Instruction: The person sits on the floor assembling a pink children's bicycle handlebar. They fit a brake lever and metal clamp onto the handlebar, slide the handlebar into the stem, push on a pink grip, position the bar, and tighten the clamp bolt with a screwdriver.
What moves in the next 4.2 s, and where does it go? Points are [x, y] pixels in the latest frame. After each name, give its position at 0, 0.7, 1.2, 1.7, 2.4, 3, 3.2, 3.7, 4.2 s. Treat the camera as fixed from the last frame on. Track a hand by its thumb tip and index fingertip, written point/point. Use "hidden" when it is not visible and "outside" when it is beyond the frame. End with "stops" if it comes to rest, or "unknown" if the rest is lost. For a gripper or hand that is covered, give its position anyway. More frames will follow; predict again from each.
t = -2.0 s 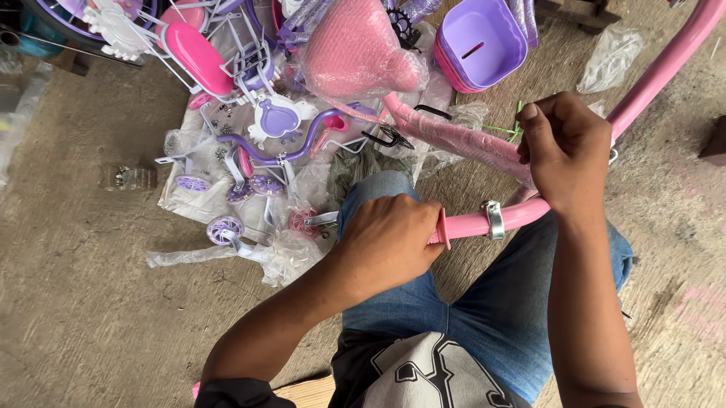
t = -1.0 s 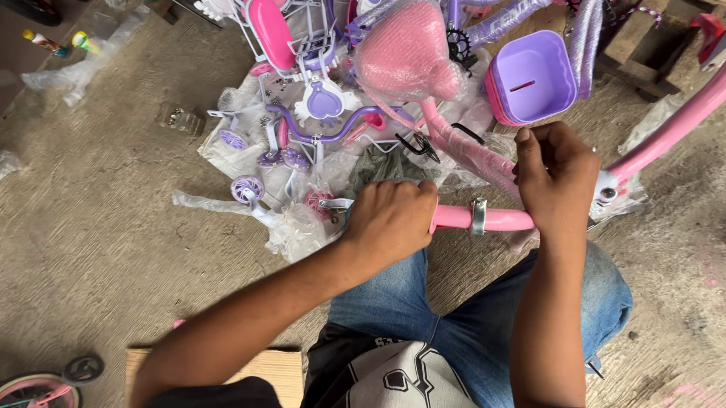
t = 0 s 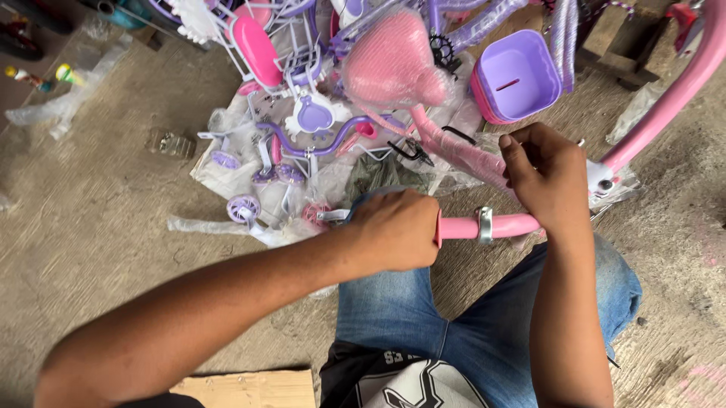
pink bicycle frame with handlebar: [597, 181] [597, 176] [579, 172] [592, 153] [539, 182] [541, 182] [541, 182] [492, 216] [481, 207]
pink rubber grip: [438, 228] [434, 225] [412, 229] [334, 187] [396, 169] [381, 192] [379, 201] [354, 258] [356, 250]
left hand: [428, 240]/[421, 231] [422, 235]/[418, 227] [399, 244]/[393, 237] [339, 197]/[342, 196] [409, 175]/[403, 169] [396, 199]/[394, 195] [391, 211]/[386, 209] [370, 265]/[360, 257] [368, 253]/[361, 248]
right hand: [506, 138]/[508, 148] [511, 143]/[514, 147] [496, 160]/[512, 152] [512, 146]/[522, 141] [600, 178]/[601, 185] [421, 386]/[418, 364] [425, 373]/[427, 377] [387, 264]/[392, 267] [396, 330]/[402, 315]

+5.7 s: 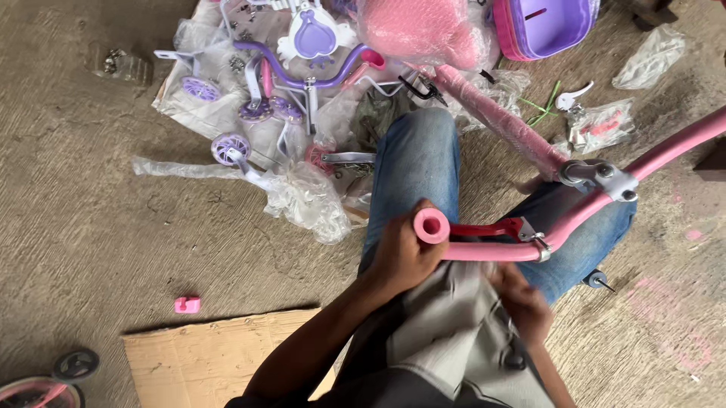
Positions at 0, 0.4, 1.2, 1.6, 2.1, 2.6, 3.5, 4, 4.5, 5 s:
pink bicycle frame with handlebar: [614, 181] [627, 180] [635, 171] [638, 174] [654, 173] [679, 171] [691, 179] [671, 181] [657, 186] [639, 176]
pink rubber grip: [431, 226] [439, 205] [412, 221] [421, 223] [453, 222] [480, 218] [497, 231] [475, 237] [445, 243] [458, 242]
red brake lever with metal clamp: [505, 230] [504, 270] [511, 270] [526, 276] [579, 277] [719, 290] [717, 307] [683, 301] [722, 253] [615, 217]
left hand: [446, 229]/[438, 223] [455, 211]/[447, 204] [415, 227]/[409, 208] [421, 229]/[418, 207] [447, 224]/[445, 210] [475, 220]/[477, 209] [511, 246]/[504, 209] [487, 234]/[485, 221] [520, 261]/[506, 233] [473, 255]/[457, 222]
right hand: [511, 292]/[497, 264] [529, 226]/[527, 218] [566, 202]/[545, 211] [574, 206]/[537, 200] [615, 211]/[558, 178] [645, 221]/[569, 165] [621, 217]/[573, 178] [597, 219]/[562, 183] [590, 234]/[554, 198] [563, 217]/[575, 186]

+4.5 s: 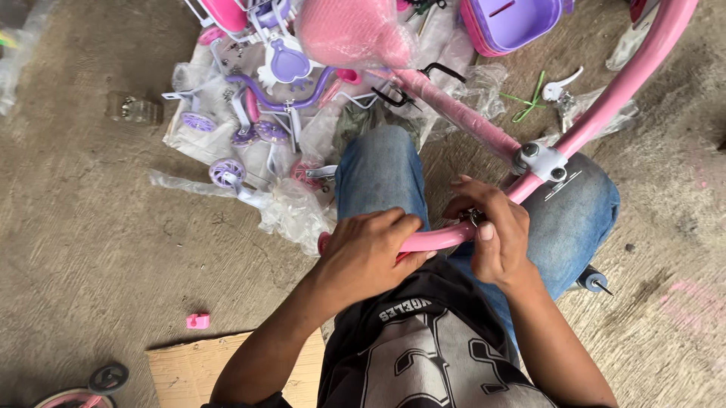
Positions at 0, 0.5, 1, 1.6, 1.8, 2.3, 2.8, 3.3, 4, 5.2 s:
pink bicycle frame with handlebar: [543, 163] [549, 158] [545, 146] [547, 141] [548, 142] [540, 140] [553, 134] [543, 131] [535, 139] [561, 139]
pink rubber grip: [352, 241] [379, 242] [391, 236] [388, 225] [386, 224] [399, 246] [415, 241] [413, 238] [412, 239] [414, 232]
red brake lever with metal clamp: [471, 219] [484, 208] [493, 202] [490, 251] [483, 251] [462, 275] [452, 268] [438, 242] [430, 275] [425, 273]
left hand: [430, 257]/[417, 229] [394, 255]/[376, 221] [403, 251]/[386, 221] [400, 233]/[390, 211] [398, 239]/[389, 221] [399, 253]/[384, 237] [419, 256]/[400, 231] [435, 265]/[426, 207] [430, 250]/[420, 219] [432, 248]/[422, 223]
right hand: [484, 222]/[460, 188] [500, 210]/[496, 175] [506, 207]/[507, 200] [500, 247]/[507, 234] [491, 254]/[497, 222] [485, 259]/[484, 230] [457, 271]/[466, 236] [428, 267]/[438, 238] [450, 305]/[439, 271] outside

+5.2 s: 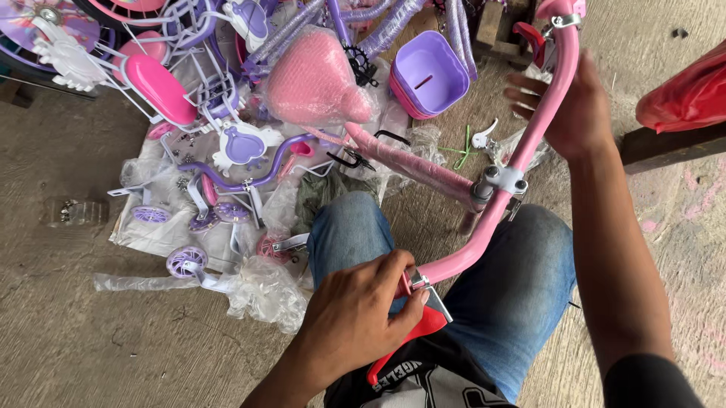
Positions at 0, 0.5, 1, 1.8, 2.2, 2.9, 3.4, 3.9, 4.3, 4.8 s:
pink bicycle frame with handlebar: [506, 181] [503, 181] [510, 178] [501, 184] [501, 184] [356, 199] [511, 119] [506, 118] [473, 145] [530, 40]
pink rubber grip: [403, 283] [399, 285] [403, 281] [397, 285] [395, 290] [359, 278] [401, 196] [389, 200] [398, 267] [508, 109]
red brake lever with metal clamp: [423, 321] [420, 322] [425, 317] [414, 322] [415, 292] [406, 227] [399, 180] stops
red brake lever with metal clamp: [533, 41] outside outside outside outside hidden hidden hidden [586, 50] [586, 50]
left hand: [423, 295]/[408, 273] [423, 297]/[407, 271] [428, 296]/[410, 263] [426, 298]/[405, 263] [424, 315]/[404, 258] [370, 310]/[370, 270] [397, 251]/[383, 210] [381, 246]/[374, 222] [354, 276]/[347, 251] [288, 245]/[281, 230]
right hand: [597, 61]/[550, 56] [591, 21]/[580, 23] [588, 4]/[590, 8] [660, 3]/[558, 15] [636, 27]/[566, 10] unknown

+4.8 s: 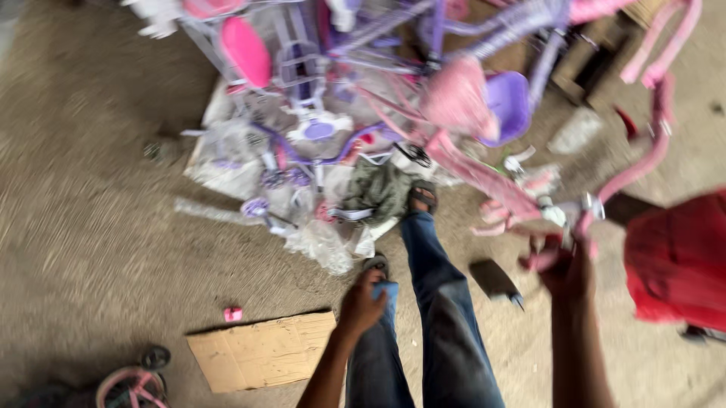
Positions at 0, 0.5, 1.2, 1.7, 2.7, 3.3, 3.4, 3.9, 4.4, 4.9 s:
pink bicycle frame with handlebar: [579, 211] [555, 173] [530, 166] stops
pink rubber grip: [542, 260] [644, 139] [663, 92] hidden hidden hidden hidden hidden hidden hidden
left hand: [385, 290]/[378, 273] [365, 237]/[358, 227] [319, 247]/[314, 239] [153, 329]/[155, 325] outside outside outside outside [116, 297]/[125, 293] [219, 273]/[222, 268]
right hand: [576, 230]/[559, 231] [675, 107]/[661, 118] [634, 118]/[592, 120] [234, 237]/[251, 233] outside outside outside [27, 201]/[48, 198] [176, 337]/[191, 328] [242, 321]/[247, 314]

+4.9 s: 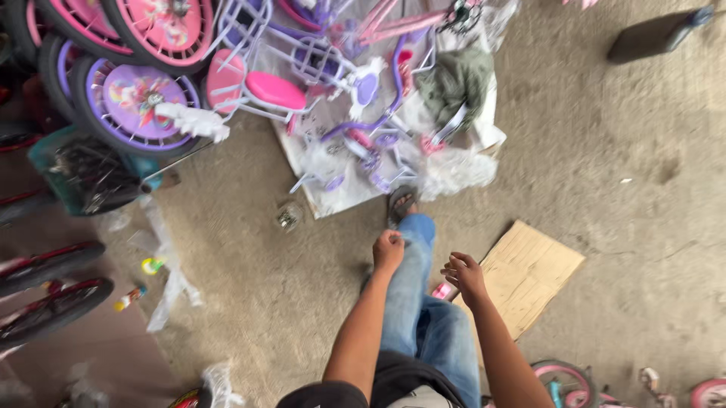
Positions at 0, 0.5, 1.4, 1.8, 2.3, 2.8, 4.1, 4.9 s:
pink bicycle frame with handlebar: [420, 23] [420, 23] [420, 23] [420, 23] [420, 23] outside outside outside
pink rubber grip: hidden hidden hidden hidden hidden outside [678, 14] [683, 36]
red brake lever with metal clamp: hidden hidden hidden hidden hidden hidden outside [655, 2]
green-handled screwdriver: hidden hidden hidden hidden outside outside [713, 1] [685, 52]
left hand: [402, 230]/[400, 226] [419, 127]/[418, 123] [446, 107]/[444, 108] [442, 94]/[440, 94] [437, 52]/[435, 51] outside outside [708, 17]/[667, 7]
right hand: [453, 257]/[451, 253] [482, 58]/[490, 65] [387, 7]/[382, 2] outside outside outside outside outside/[664, 14]

